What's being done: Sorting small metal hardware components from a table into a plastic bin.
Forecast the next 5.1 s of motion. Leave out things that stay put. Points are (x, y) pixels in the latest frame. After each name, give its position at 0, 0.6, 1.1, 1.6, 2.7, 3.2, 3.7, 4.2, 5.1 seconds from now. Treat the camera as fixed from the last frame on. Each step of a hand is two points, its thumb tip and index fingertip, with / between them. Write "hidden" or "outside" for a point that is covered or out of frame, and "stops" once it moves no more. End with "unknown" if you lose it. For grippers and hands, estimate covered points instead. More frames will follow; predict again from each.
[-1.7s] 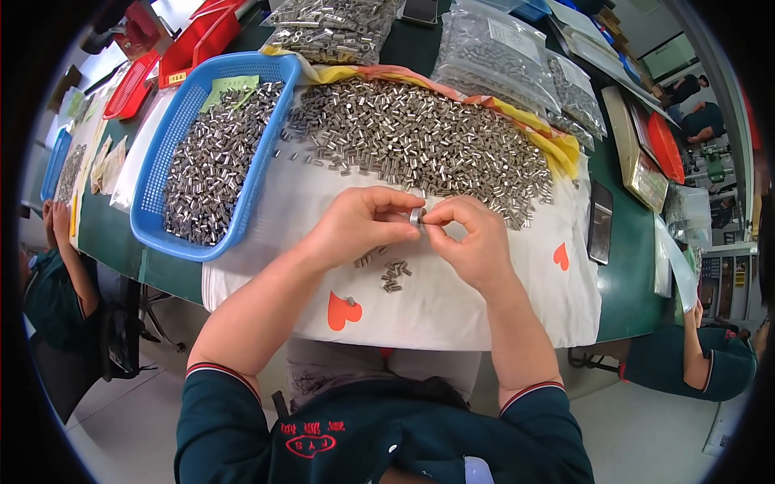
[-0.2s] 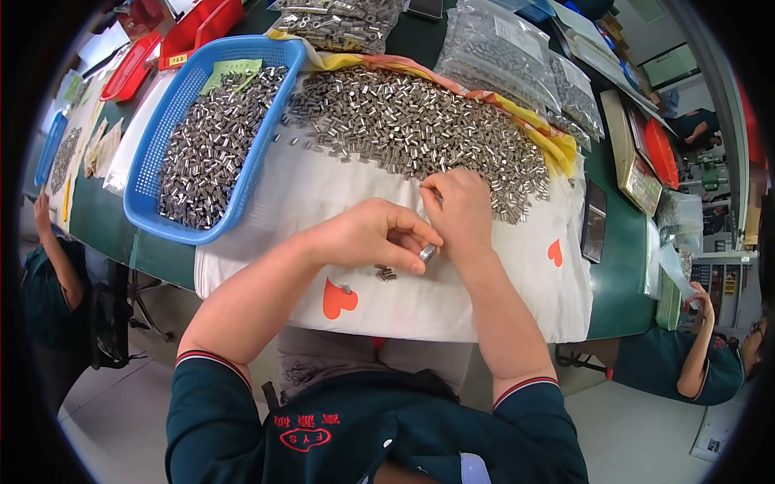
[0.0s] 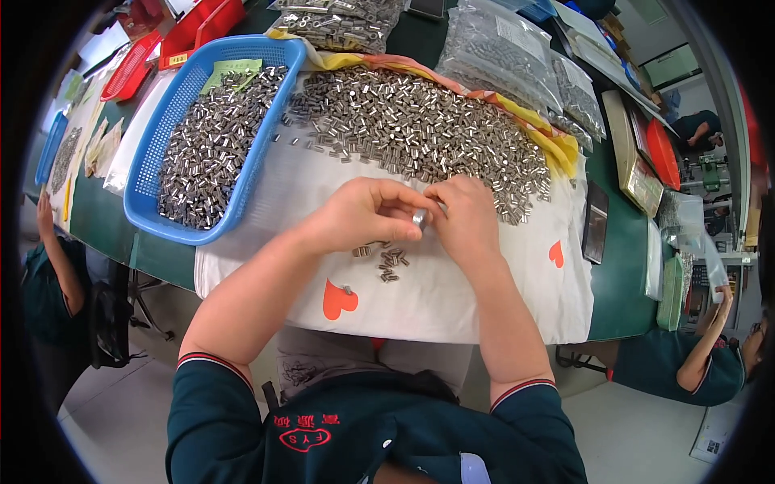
silver metal ring gauge: (419, 218) (416, 203) (420, 224) (422, 245) (418, 210) (417, 224) (417, 209) (415, 208) (413, 202)
small metal sleeve: (441, 207) (422, 205) (429, 220) hidden hidden hidden hidden hidden hidden
left hand: (414, 236)/(428, 207) (413, 217)/(419, 191) (417, 239)/(425, 213) (416, 263)/(427, 238) (414, 223)/(420, 198) (413, 239)/(423, 215) (413, 225)/(422, 198) (412, 221)/(416, 197) (411, 217)/(418, 191)
right hand: (430, 201)/(432, 196) (428, 213)/(430, 206) (439, 218)/(439, 209) (444, 191)/(444, 187) (432, 217)/(433, 209) (461, 203)/(461, 199) (441, 210)/(441, 203) (432, 217)/(433, 211) (438, 204)/(434, 198)

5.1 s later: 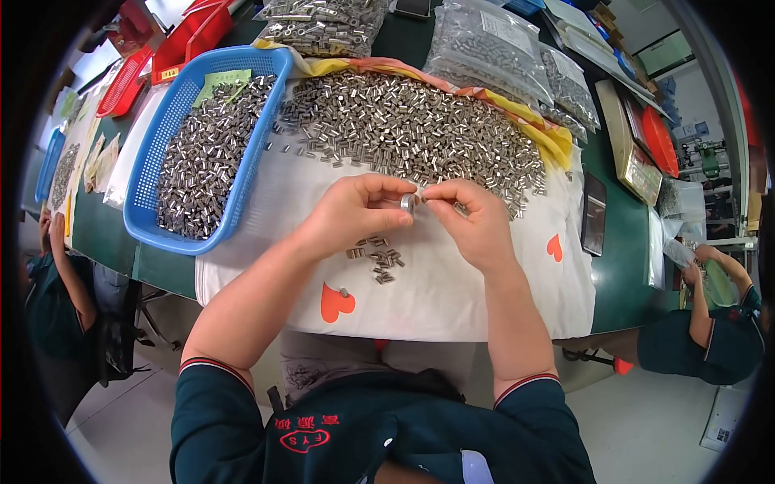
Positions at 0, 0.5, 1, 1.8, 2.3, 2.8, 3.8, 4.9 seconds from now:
silver metal ring gauge: (408, 203) (403, 202) (401, 237) (407, 205) (408, 212) (410, 252) (409, 207) (389, 214)
small metal sleeve: (420, 194) (411, 206) hidden hidden hidden hidden hidden hidden
left hand: (406, 218)/(413, 192) (403, 218)/(405, 191) (398, 248)/(410, 220) (403, 217)/(408, 188) (406, 225)/(410, 199) (405, 269)/(418, 242) (406, 223)/(409, 195) (389, 229)/(398, 204)
right hand: (433, 204)/(428, 198) (421, 213)/(422, 205) (454, 197)/(454, 192) (425, 215)/(426, 211) (425, 220)/(426, 211) (463, 204)/(460, 200) (423, 217)/(428, 210) (451, 199)/(453, 196)

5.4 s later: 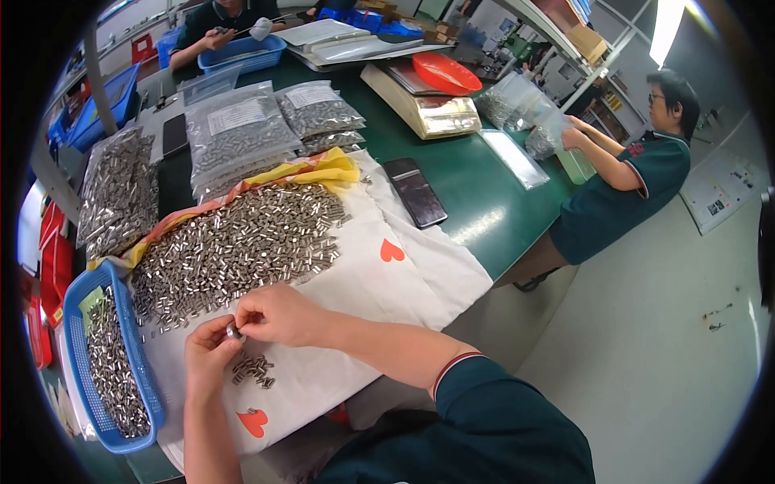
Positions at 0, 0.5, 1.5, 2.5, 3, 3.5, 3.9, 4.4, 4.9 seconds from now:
silver metal ring gauge: (232, 332) (237, 346) (247, 322) (269, 346) (249, 326) (249, 322) (253, 328) (261, 336) (246, 320)
left hand: (237, 342)/(229, 316) (243, 357)/(236, 331) (249, 335)/(243, 309) (270, 359)/(266, 333) (254, 338)/(250, 313) (253, 334)/(248, 310) (259, 340)/(253, 316) (267, 353)/(264, 327) (249, 333)/(243, 309)
right hand: (247, 330)/(247, 325) (251, 344)/(250, 334) (267, 308)/(264, 305) (270, 303)/(268, 296) (274, 296)/(271, 291) (259, 324)/(256, 318) (261, 326)/(259, 318) (269, 290)/(267, 286) (256, 320)/(253, 315)

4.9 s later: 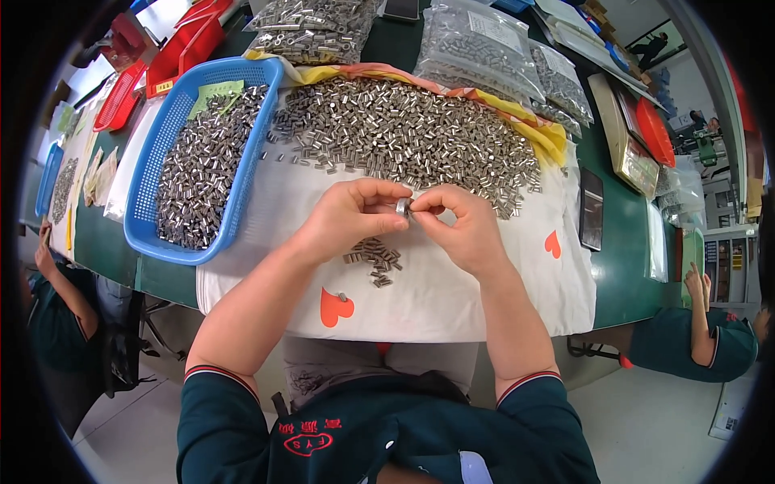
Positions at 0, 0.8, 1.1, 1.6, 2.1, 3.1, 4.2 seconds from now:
silver metal ring gauge: (403, 207) (402, 231) (407, 229) (417, 221) (404, 205) stops
left hand: (401, 221)/(405, 194) (401, 247)/(409, 220) (403, 249)/(413, 223) (412, 236)/(420, 209) (401, 220)/(410, 192) (401, 229)/(409, 201) (403, 228)/(412, 203)
right hand: (419, 215)/(419, 208) (439, 210)/(440, 203) (452, 203)/(454, 203) (461, 212)/(460, 207) (419, 215)/(418, 207) (417, 220)/(418, 213) (437, 208)/(435, 202)

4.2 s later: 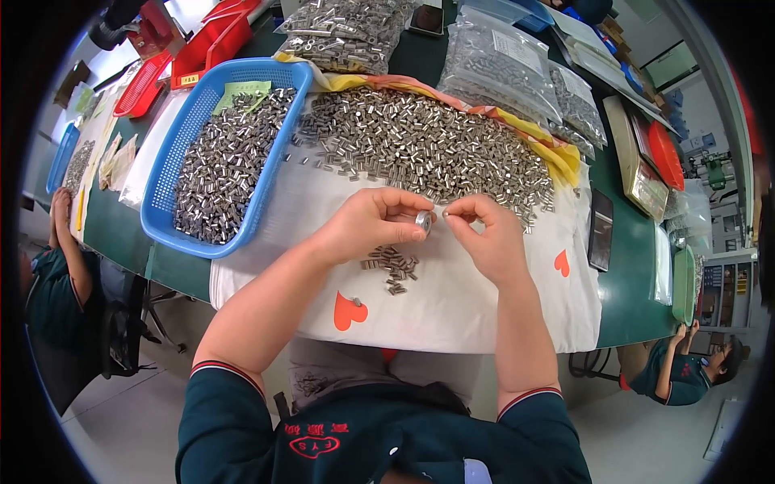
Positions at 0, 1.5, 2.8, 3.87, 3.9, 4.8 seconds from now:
silver metal ring gauge: (424, 221) (424, 250) (416, 221) (425, 263) (426, 262) (418, 211)
left hand: (421, 238)/(431, 214) (419, 266)/(430, 243) (415, 234)/(420, 211) (417, 281)/(430, 256) (417, 279)/(430, 255) (416, 225)/(421, 200)
right hand: (454, 221)/(453, 216) (451, 209)/(450, 200) (432, 230)/(434, 226) (448, 208)/(449, 202) (447, 206)/(446, 201) (435, 222)/(434, 214)

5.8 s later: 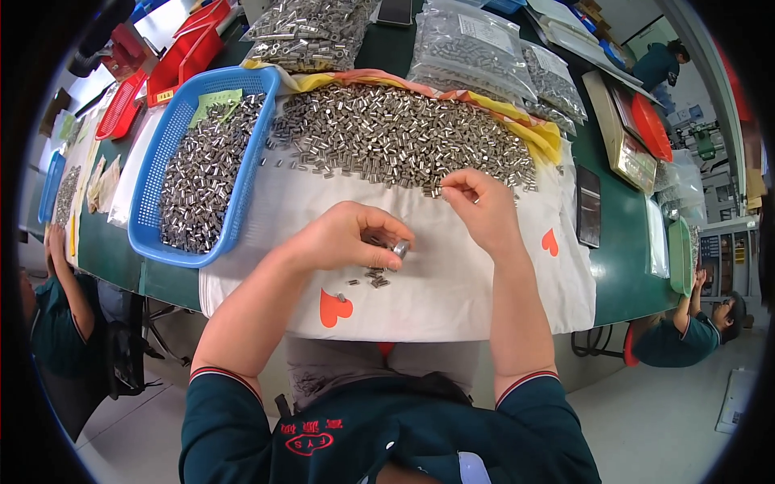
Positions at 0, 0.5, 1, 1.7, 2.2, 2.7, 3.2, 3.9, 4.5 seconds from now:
silver metal ring gauge: (401, 249) (398, 211) (399, 210) (409, 248) (401, 215) (399, 212) (400, 218) (403, 226) (398, 213)
left hand: (393, 266)/(407, 239) (397, 225)/(404, 201) (398, 224)/(401, 201) (403, 263)/(414, 236) (400, 231)/(407, 206) (398, 227)/(403, 200) (398, 234)/(403, 206) (398, 246)/(408, 216) (396, 228)/(402, 202)
right hand: (444, 196)/(444, 190) (427, 204)/(428, 201) (413, 218)/(414, 212) (444, 200)/(443, 194) (426, 204)/(426, 200) (414, 220)/(414, 213) (413, 223)/(414, 212) (437, 202)/(440, 198) (413, 222)/(415, 216)

